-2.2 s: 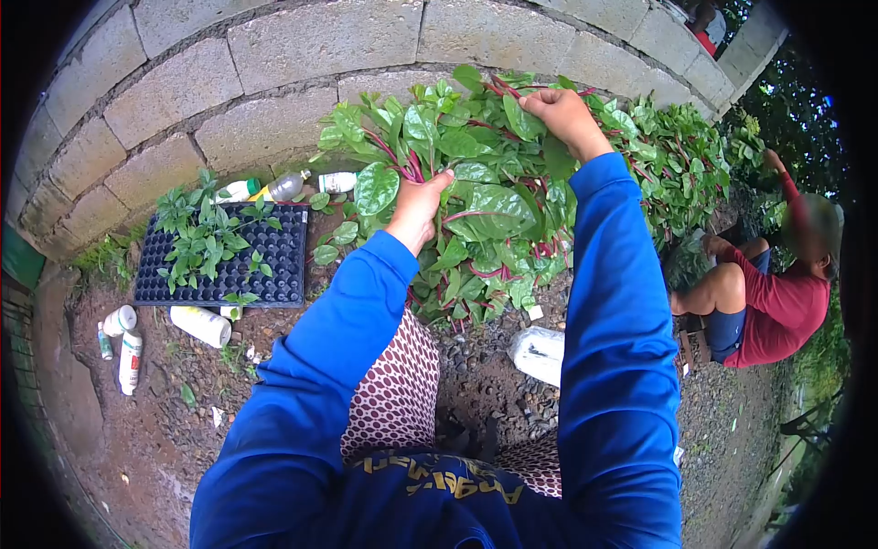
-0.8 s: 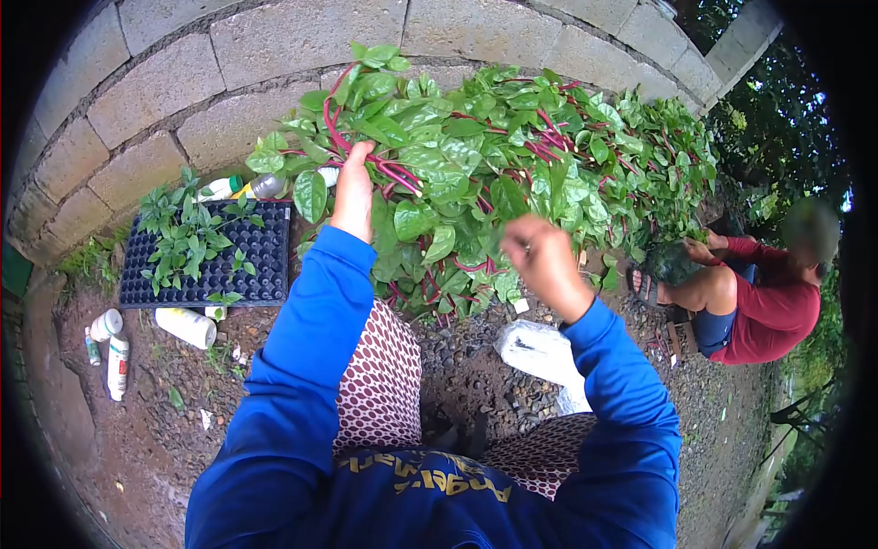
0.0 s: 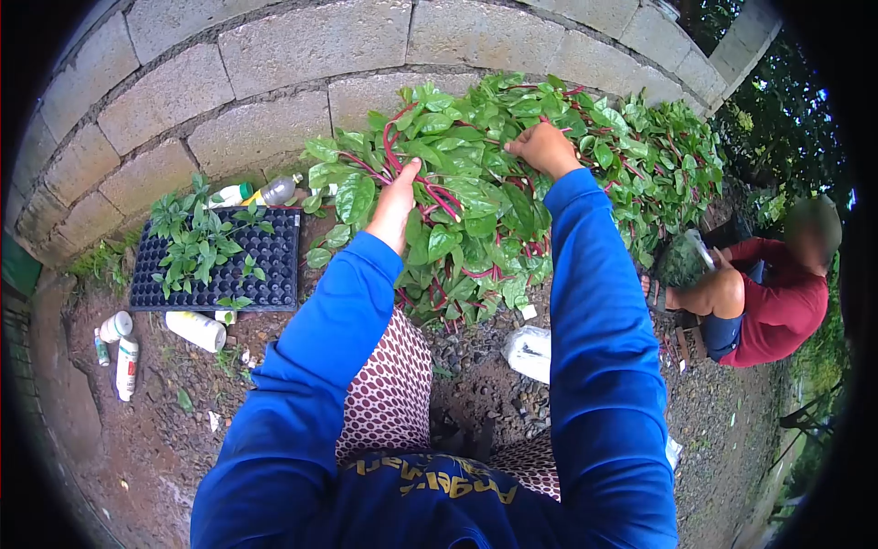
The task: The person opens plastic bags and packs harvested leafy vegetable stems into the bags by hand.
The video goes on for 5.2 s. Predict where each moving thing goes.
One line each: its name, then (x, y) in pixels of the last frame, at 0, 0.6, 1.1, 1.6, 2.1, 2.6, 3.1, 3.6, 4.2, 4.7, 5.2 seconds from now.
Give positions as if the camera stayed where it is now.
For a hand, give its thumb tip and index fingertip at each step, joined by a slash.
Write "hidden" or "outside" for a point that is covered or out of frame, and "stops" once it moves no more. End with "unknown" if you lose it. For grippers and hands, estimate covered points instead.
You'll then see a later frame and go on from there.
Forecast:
bunch of red-stemmed leafy greens: (398, 158) (398, 160) (398, 161) (407, 164) (406, 164) (411, 170) (414, 169) (416, 172) (421, 165) (447, 164) (481, 141)
left hand: (415, 162)/(423, 172) (417, 165)/(422, 176) (417, 168)/(422, 175) (439, 182)/(442, 188) (442, 171)/(452, 187) (443, 186)/(444, 190) (439, 178)/(451, 189) (442, 184)/(447, 191) (452, 183)/(450, 180) (468, 172)/(493, 180) (499, 215)/(487, 186)
right hand: (507, 147)/(519, 148) (524, 126)/(531, 119) (497, 168)/(497, 163) (519, 141)/(530, 138) (464, 206)/(469, 197) (533, 177)/(535, 170) (458, 197)/(456, 193) (513, 136)/(533, 145) (489, 209)/(491, 190) (464, 233)/(505, 172) (495, 218)/(511, 213)

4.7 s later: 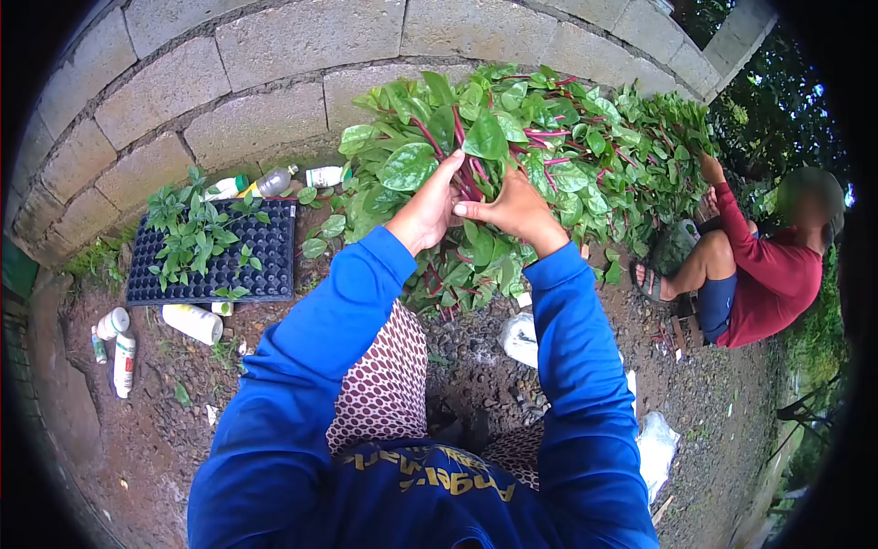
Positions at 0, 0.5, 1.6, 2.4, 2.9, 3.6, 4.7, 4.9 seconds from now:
bunch of red-stemmed leafy greens: (442, 148) (470, 127) (649, 293) (536, 332) (555, 324) (538, 301) stops
bunch of red-stemmed leafy greens: hidden hidden hidden hidden hidden (449, 152) (427, 150) (428, 153)
clear plastic bag: (521, 339) (521, 339) (546, 337) (581, 328) (556, 340) (533, 321) stops
left hand: (462, 155)/(486, 164) (493, 197)/(481, 171) (517, 316)/(514, 313) (518, 277)/(521, 284) (528, 308)/(530, 300) (457, 165)/(461, 171) (430, 141)/(444, 159) (443, 133)/(455, 157)
right hand: (459, 215)/(499, 156) (490, 202)/(505, 197) (630, 339)/(625, 327) (565, 360)/(566, 344) (574, 356)/(572, 337) (577, 178)/(579, 173) (509, 137)/(520, 139) (468, 173)/(474, 164)

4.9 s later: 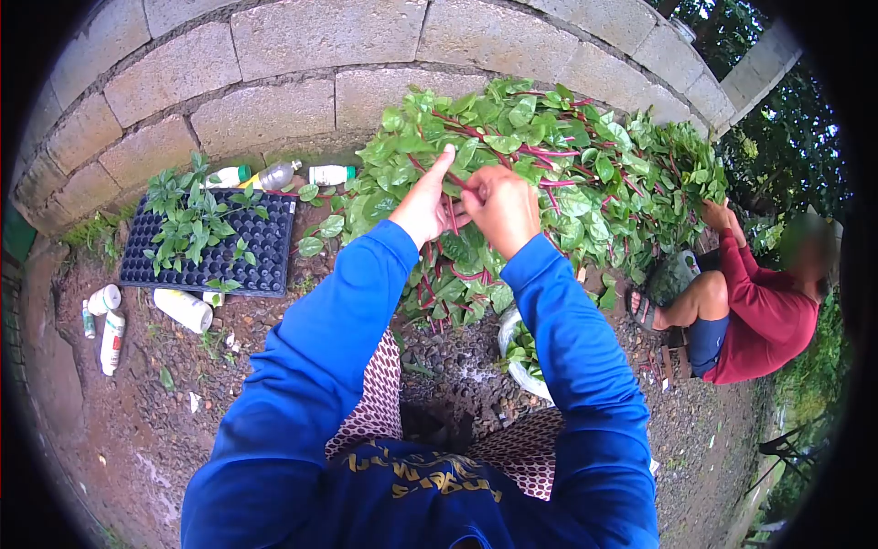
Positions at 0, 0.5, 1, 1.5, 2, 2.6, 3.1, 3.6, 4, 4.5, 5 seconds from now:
left hand: (450, 149)/(460, 174) (460, 176)/(462, 178) (445, 171)/(454, 177) (447, 153)/(451, 165) (447, 168)/(447, 170) (459, 178)/(455, 171) (464, 179)/(461, 172) (459, 174)/(456, 172) (455, 162)/(454, 164) (463, 167)/(462, 169) (455, 169)/(455, 171)
right hand: (471, 193)/(479, 184) (510, 163)/(518, 163) (462, 191)/(463, 185) (508, 162)/(515, 156) (564, 164)/(565, 154) (555, 197)/(555, 190) (534, 180)/(521, 173) (587, 137)/(598, 122) (501, 166)/(510, 161) (491, 156)/(502, 153) (522, 195)/(531, 174)

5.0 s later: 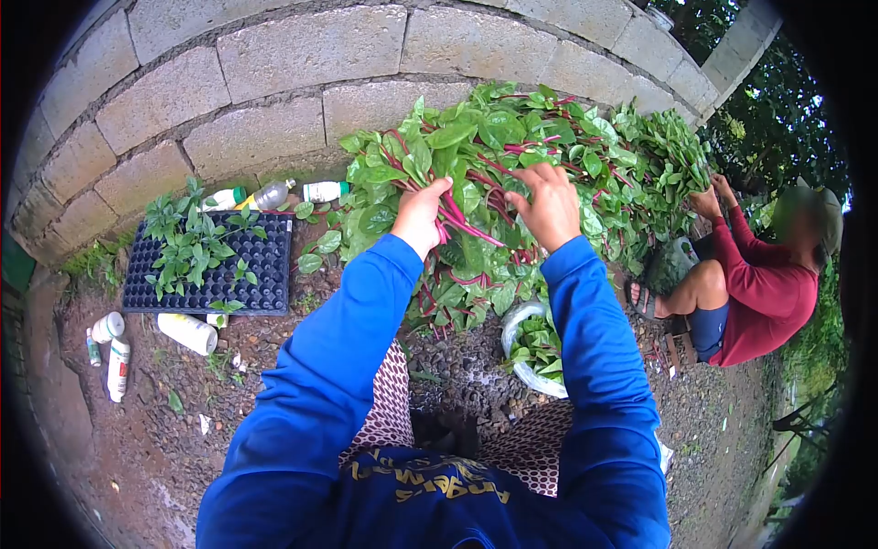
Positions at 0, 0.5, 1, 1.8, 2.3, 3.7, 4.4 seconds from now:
bunch of red-stemmed leafy greens: (416, 172) (415, 175) (417, 177) (428, 174) (445, 123) (446, 146) (441, 141)
left hand: (445, 177)/(446, 178) (445, 178)/(450, 180) (459, 174)/(452, 179) (467, 181)/(459, 182) (481, 194)/(462, 179) (473, 190)/(468, 178) (467, 186)/(460, 175)
right hand: (512, 196)/(520, 175) (464, 200)/(461, 191) (525, 154)/(529, 147) (484, 220)/(486, 213) (508, 119)/(506, 94) (518, 114)/(516, 105) (486, 120)/(480, 101)

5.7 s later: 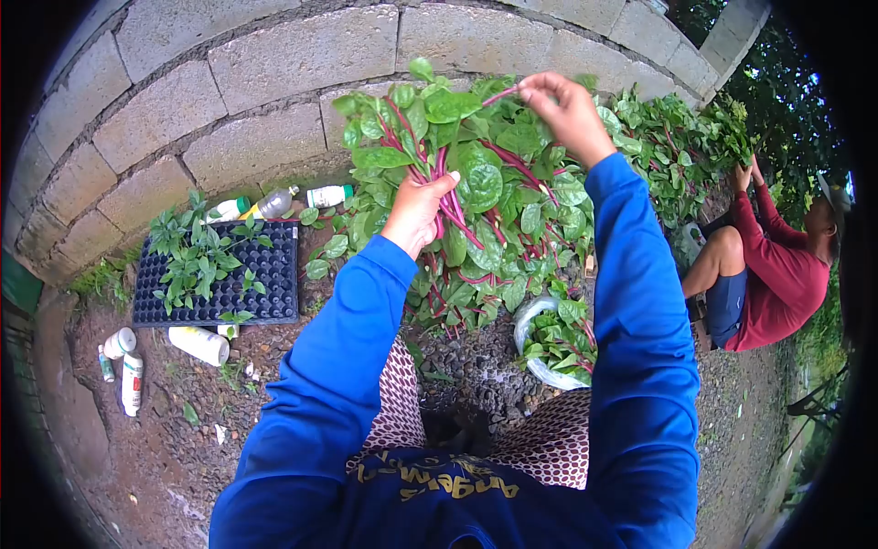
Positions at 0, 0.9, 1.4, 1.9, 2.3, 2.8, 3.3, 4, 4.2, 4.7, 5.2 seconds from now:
bunch of red-stemmed leafy greens: (418, 151) (381, 158) (409, 168) (421, 166) (423, 168) (421, 170) (408, 167) (400, 173) (404, 171) (403, 175) (429, 182)
left hand: (455, 175)/(450, 168) (403, 155)/(403, 159) (442, 181)/(437, 180) (454, 185)/(453, 182) (462, 184)/(456, 179) (457, 190)/(450, 186) (421, 169)/(424, 170) (421, 176)/(417, 180) (428, 178)/(423, 178) (428, 191)/(423, 187) (457, 191)/(457, 191)
right hand: (521, 94)/(521, 91) (496, 319)/(487, 301) (532, 173)/(544, 168) (471, 204)/(480, 195) (516, 150)/(525, 147) (474, 227)/(475, 202) (527, 157)/(528, 154) (487, 187)/(497, 188) (489, 222)/(502, 218) (517, 191)/(512, 180) (472, 213)/(476, 209)

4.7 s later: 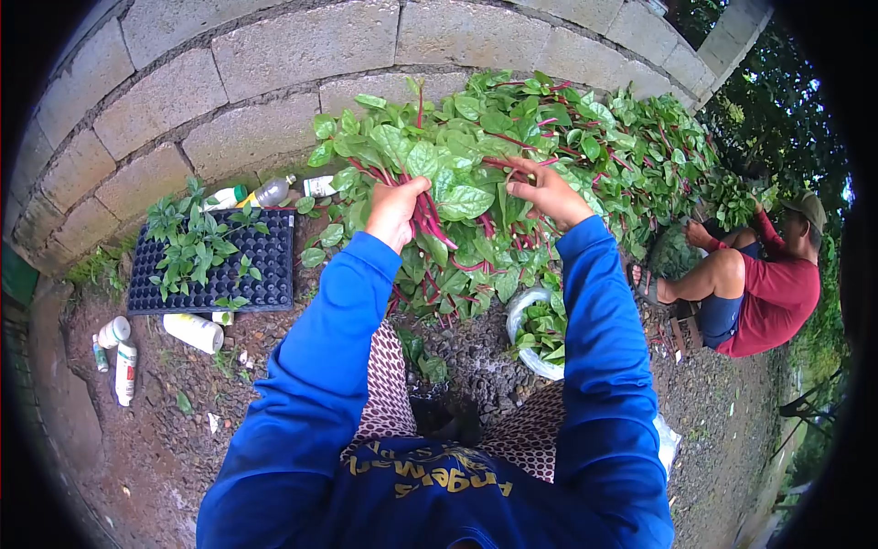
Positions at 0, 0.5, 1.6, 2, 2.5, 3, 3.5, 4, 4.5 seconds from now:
bunch of red-stemmed leafy greens: (401, 162) (426, 169) (641, 310) (554, 325) (556, 330) (546, 343) stops
clear plastic bag: (528, 346) (528, 346) (541, 364) (553, 365) (541, 345) (524, 349) stops
red leafy vegetable stem: hidden hidden hidden hidden hidden (471, 166) (429, 153) (442, 126) (397, 136)
left hand: (424, 177)/(419, 174) (452, 177)/(452, 178) (516, 332)/(497, 324) (535, 322)/(536, 320) (529, 293)/(525, 294) (467, 160)/(471, 169) (440, 153)/(451, 157) (454, 152)/(456, 150) (410, 135)/(425, 141)
right hand: (511, 179)/(507, 168) (467, 199)/(470, 196) (620, 348)/(621, 339) (580, 345)/(583, 330) (565, 367)/(564, 362) (525, 166)/(527, 162) (451, 202)/(465, 193) (481, 182)/(474, 133) (482, 299)/(478, 289)

